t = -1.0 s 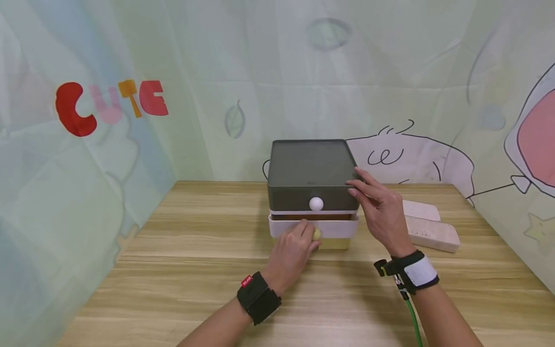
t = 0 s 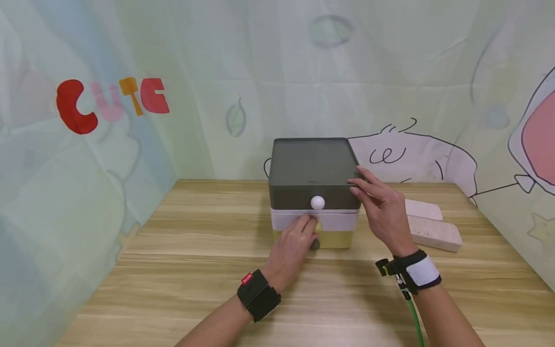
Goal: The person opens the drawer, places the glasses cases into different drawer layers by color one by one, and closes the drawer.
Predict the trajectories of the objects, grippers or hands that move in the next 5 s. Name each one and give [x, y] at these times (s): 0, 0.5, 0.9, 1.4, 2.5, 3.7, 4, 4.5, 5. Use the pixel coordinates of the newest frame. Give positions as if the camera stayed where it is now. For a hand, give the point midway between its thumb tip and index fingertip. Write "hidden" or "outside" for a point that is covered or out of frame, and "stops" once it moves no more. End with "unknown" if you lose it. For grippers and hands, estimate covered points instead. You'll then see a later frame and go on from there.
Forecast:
left hand: [306, 228] [306, 227] [305, 239] [306, 248] [306, 248] [308, 250] [307, 248] [306, 250] [304, 255]

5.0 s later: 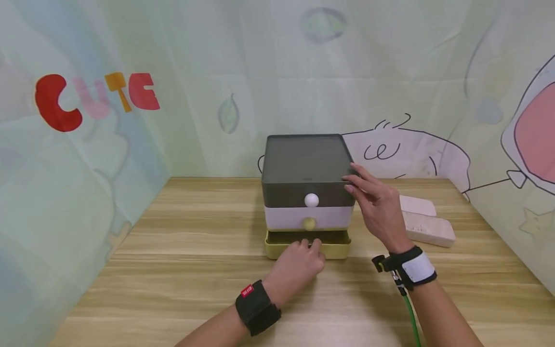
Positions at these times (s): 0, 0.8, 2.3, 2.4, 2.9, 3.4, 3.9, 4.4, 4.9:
yellow drawer: [307, 243] [307, 244] [307, 249] [308, 250] [308, 252] [308, 253] [310, 259] stops
left hand: [298, 254] [300, 259] [303, 267] [304, 268] [304, 273] [306, 274] [306, 289] [307, 294] [306, 299]

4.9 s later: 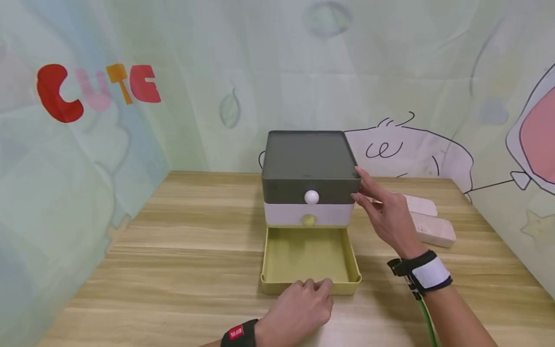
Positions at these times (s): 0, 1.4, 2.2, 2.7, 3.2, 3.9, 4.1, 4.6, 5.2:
pink patterned glasses case: [429, 229] [429, 229] [429, 229] [417, 226] [416, 228] [415, 230] [414, 230] [411, 227] [406, 215]
left hand: [306, 296] [316, 321] [317, 323] [317, 322] [317, 323] [320, 326] [322, 329] [321, 328] [314, 321]
right hand: [344, 185] [355, 190] [379, 207] [397, 218] [402, 225] [396, 227] [395, 228] [392, 226] [388, 217]

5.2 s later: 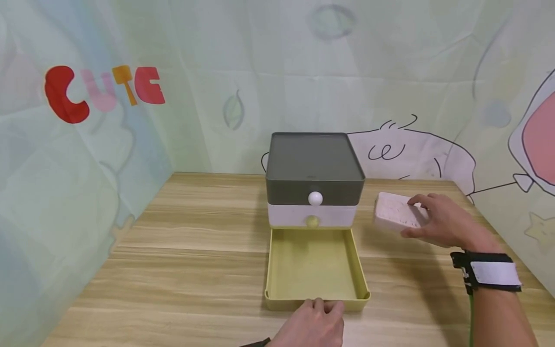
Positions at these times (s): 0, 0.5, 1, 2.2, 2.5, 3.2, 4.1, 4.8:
pink patterned glasses case: [411, 216] [408, 215] [403, 217] [372, 228] [362, 231] [331, 246] [316, 263] [317, 255]
right hand: [391, 218] [391, 217] [386, 220] [359, 232] [348, 234] [319, 248] [304, 262] [303, 255]

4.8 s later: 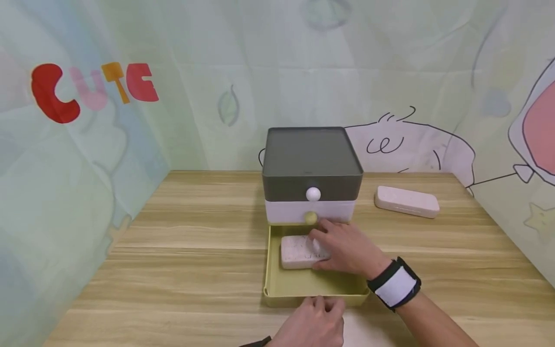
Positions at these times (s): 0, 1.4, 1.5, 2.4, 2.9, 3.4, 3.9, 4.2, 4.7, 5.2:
pink patterned glasses case: [316, 252] [315, 242] [315, 240] stops
right hand: [302, 252] [313, 245] [313, 244] [313, 240] [316, 241] [336, 230] [364, 211] [369, 201] [380, 199] [384, 202]

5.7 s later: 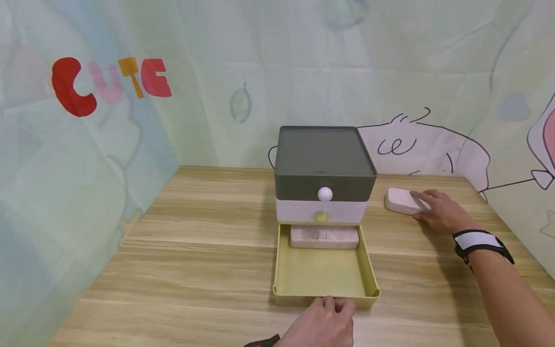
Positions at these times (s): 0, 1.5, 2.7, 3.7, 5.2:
pale pink glasses case: [415, 203] [420, 207] [417, 219] [406, 235] [346, 249]
left hand: [330, 323] [328, 323] [330, 323] [329, 328] [337, 336]
right hand: [400, 204] [407, 207] [405, 219] [393, 237] [332, 253]

